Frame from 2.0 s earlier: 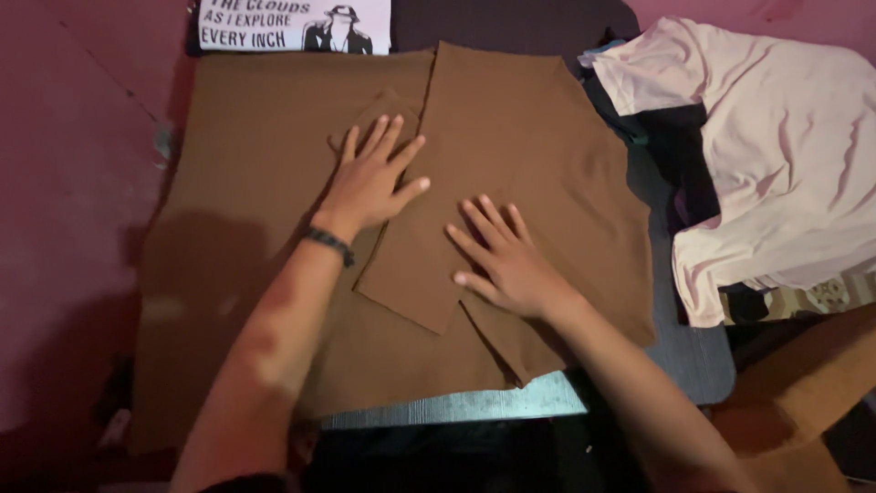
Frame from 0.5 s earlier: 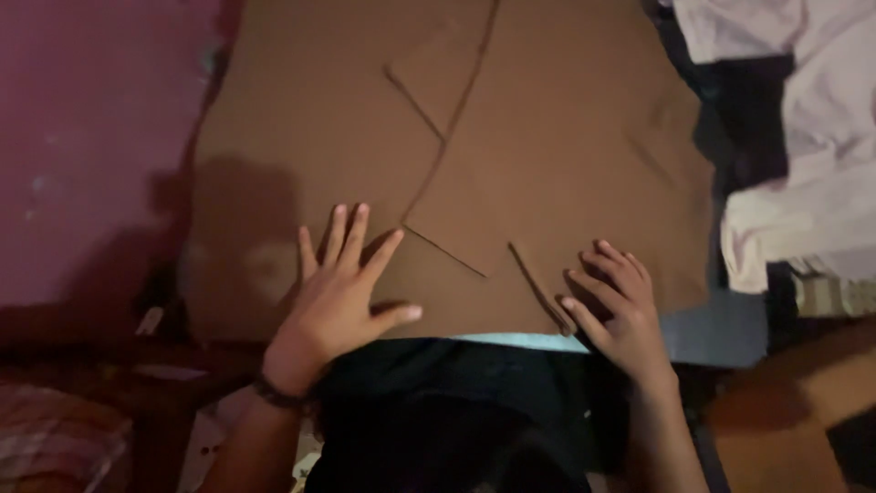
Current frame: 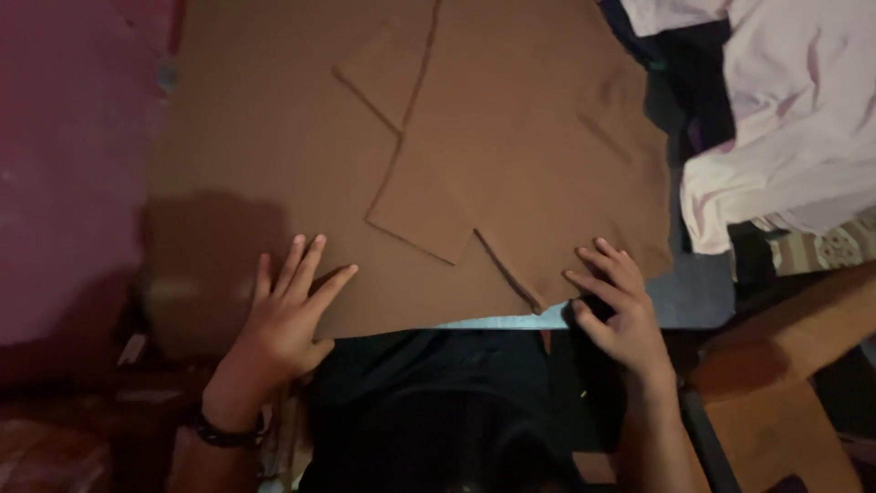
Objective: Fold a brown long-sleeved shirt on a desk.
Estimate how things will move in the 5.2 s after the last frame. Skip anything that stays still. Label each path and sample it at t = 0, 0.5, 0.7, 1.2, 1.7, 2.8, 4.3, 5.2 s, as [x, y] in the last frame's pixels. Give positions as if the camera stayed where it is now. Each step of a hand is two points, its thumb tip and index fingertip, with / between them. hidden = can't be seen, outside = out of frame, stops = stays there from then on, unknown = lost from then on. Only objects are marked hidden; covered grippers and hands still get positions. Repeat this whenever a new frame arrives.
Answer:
brown long-sleeved shirt: [408, 151] [408, 151] [408, 151] [406, 140] [407, 99] [396, 108] stops
left hand: [325, 344]/[355, 268] [259, 330]/[269, 313] [227, 330]/[235, 306] [147, 298]/[140, 281] [159, 167]/[158, 164] [351, 228]/[329, 155] [386, 246]/[370, 172] [344, 231]/[320, 165]
right hand: [571, 299]/[566, 274] [589, 286]/[577, 265] [592, 287]/[584, 266] [647, 251]/[634, 239] [607, 134]/[597, 128] [476, 204]/[471, 149] [450, 229]/[447, 171] [587, 160]/[619, 115]

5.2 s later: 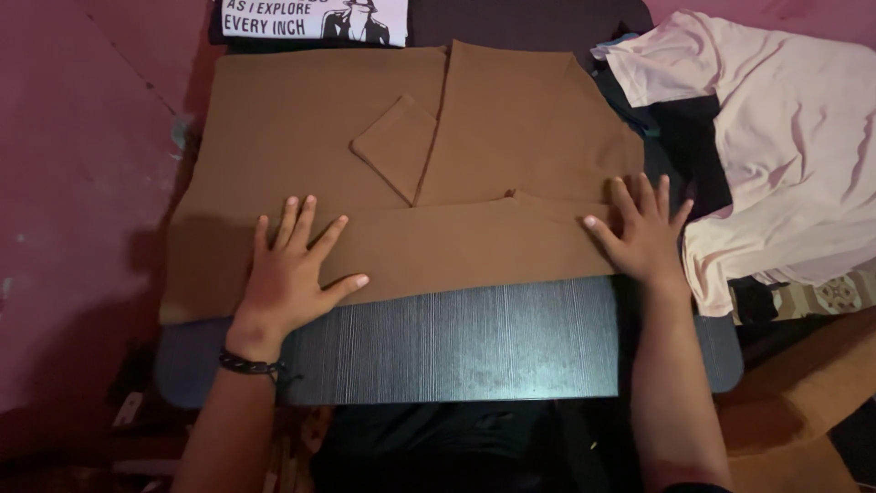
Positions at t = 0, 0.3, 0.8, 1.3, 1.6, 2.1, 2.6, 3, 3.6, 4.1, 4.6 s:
brown long-sleeved shirt: [415, 173] [411, 173] [429, 210] [431, 231] [430, 239] [431, 237] [431, 237] [431, 237] [428, 231] [433, 264] [432, 274]
left hand: [363, 282]/[343, 221] [356, 268]/[338, 218] [369, 316]/[355, 251] [364, 294]/[351, 235] [365, 298]/[355, 243] [378, 170]/[373, 130] [310, 114]/[296, 89] [316, 110]/[312, 79] [267, 109]/[256, 99] [235, 224]/[243, 212] [232, 260]/[249, 242]
right hand: [586, 220]/[613, 181] [493, 251]/[497, 201] [510, 298]/[511, 245] [516, 291]/[517, 238] [515, 302]/[518, 253] [534, 176]/[538, 141] [561, 143]/[561, 114] [557, 139]/[554, 109] [574, 135]/[579, 113] [602, 210]/[608, 209] [605, 245]/[602, 234]

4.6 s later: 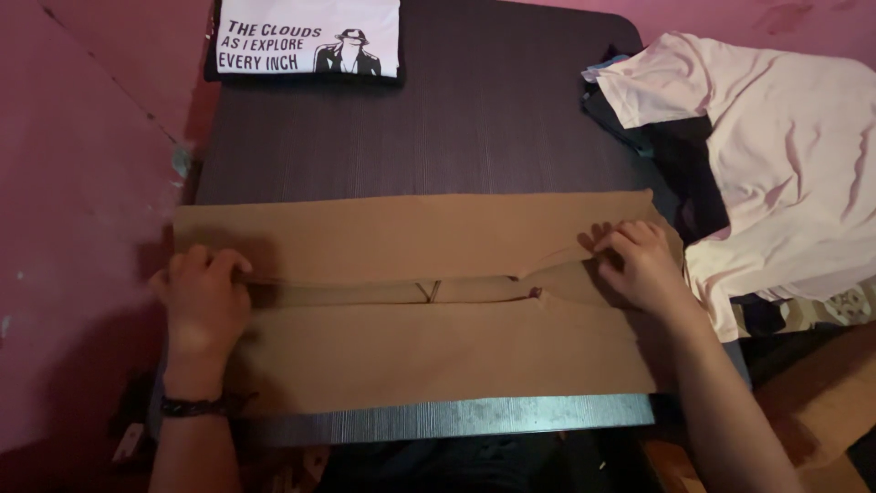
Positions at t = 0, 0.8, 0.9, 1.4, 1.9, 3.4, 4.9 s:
left hand: [230, 291]/[246, 272] [315, 297]/[322, 279] [316, 300]/[320, 284] [344, 278]/[337, 240] [346, 319]/[331, 302] [326, 308]/[307, 301] [277, 295]/[266, 288]
right hand: [604, 261]/[600, 251] [546, 277]/[538, 264] [546, 277]/[537, 260] [532, 255]/[530, 217] [539, 289]/[544, 262] [538, 291]/[546, 282] [496, 275]/[501, 268]

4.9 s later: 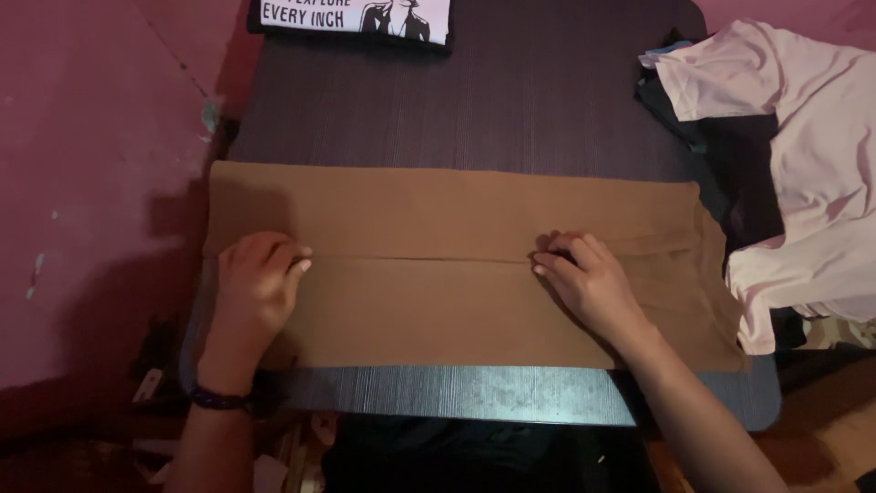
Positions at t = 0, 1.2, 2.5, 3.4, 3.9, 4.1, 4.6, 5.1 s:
brown long-sleeved shirt: [468, 266] [468, 254] [470, 236] [462, 232] [456, 232] [453, 233] [442, 225] [455, 202]
left hand: [312, 265]/[302, 257] [203, 285]/[194, 287] [413, 248]/[425, 229] [397, 244]/[411, 236] [391, 258]/[401, 257] [398, 271]/[402, 253] [398, 293]/[398, 258] [431, 287]/[440, 257]
right hand: [534, 266]/[540, 260] [414, 258]/[417, 251] [524, 233]/[524, 221] [541, 234]/[527, 221] [527, 237]/[530, 213] [503, 250]/[524, 213] [490, 219]/[510, 185] [486, 180]/[494, 134]

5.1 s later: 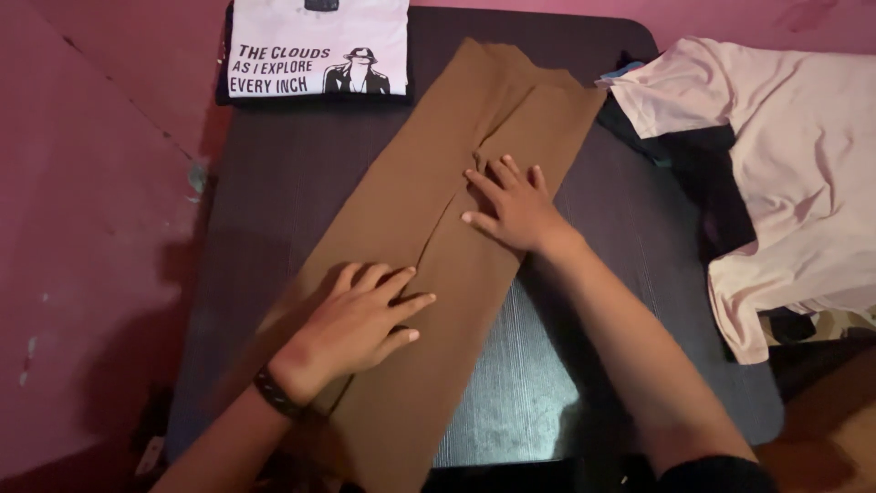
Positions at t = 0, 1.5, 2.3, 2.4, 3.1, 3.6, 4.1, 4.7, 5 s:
brown long-sleeved shirt: [435, 241] [475, 211] [497, 216] stops
left hand: [416, 332]/[423, 300] [476, 335]/[485, 281] [434, 333]/[431, 319] [439, 341]/[437, 317] [447, 341]/[449, 317] [380, 316]/[406, 327] [387, 336]/[407, 344] [388, 353]/[411, 346] [385, 361]/[408, 351]
right hand: [464, 217]/[467, 171] [489, 214]/[484, 170] [529, 367]/[517, 338] [523, 394]/[515, 358] [500, 424]/[499, 408] [596, 382]/[561, 380] [599, 386]/[564, 382] [594, 388]/[564, 378] [593, 393]/[565, 384]

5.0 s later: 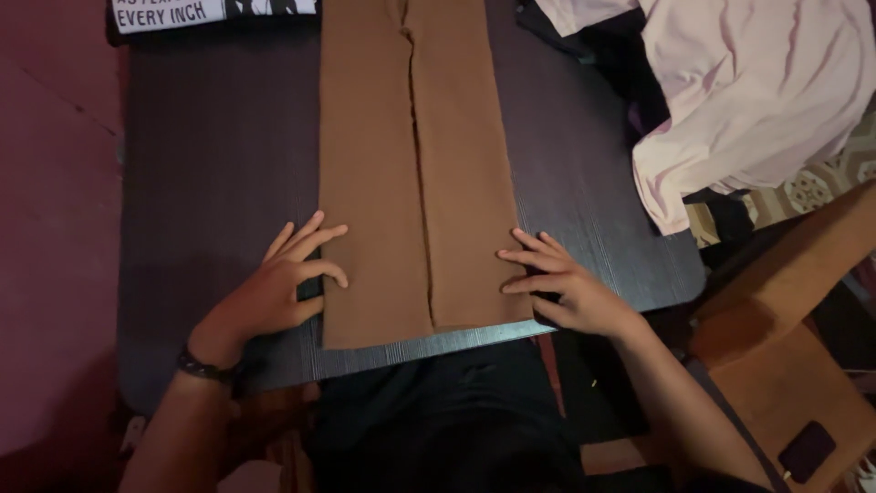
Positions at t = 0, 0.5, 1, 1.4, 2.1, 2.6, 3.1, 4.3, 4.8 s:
brown long-sleeved shirt: [416, 137] [422, 148] [426, 176] [422, 107] [419, 114] [419, 114] [413, 119] [427, 184] [427, 170]
left hand: [323, 303]/[344, 289] [327, 328]/[349, 314] [346, 291]/[371, 241] [357, 100]/[328, 101] [388, 126]/[372, 78] [399, 156]/[383, 110] [407, 248]/[395, 162] [320, 297]/[362, 263] [321, 298]/[346, 217]
right hand: [532, 298]/[503, 294] [527, 320]/[512, 311] [545, 261]/[534, 246] [492, 99]/[501, 88] [460, 112]/[470, 79] [470, 137]/[477, 101] [452, 243]/[452, 162] [552, 271]/[511, 245] [538, 219]/[511, 185]

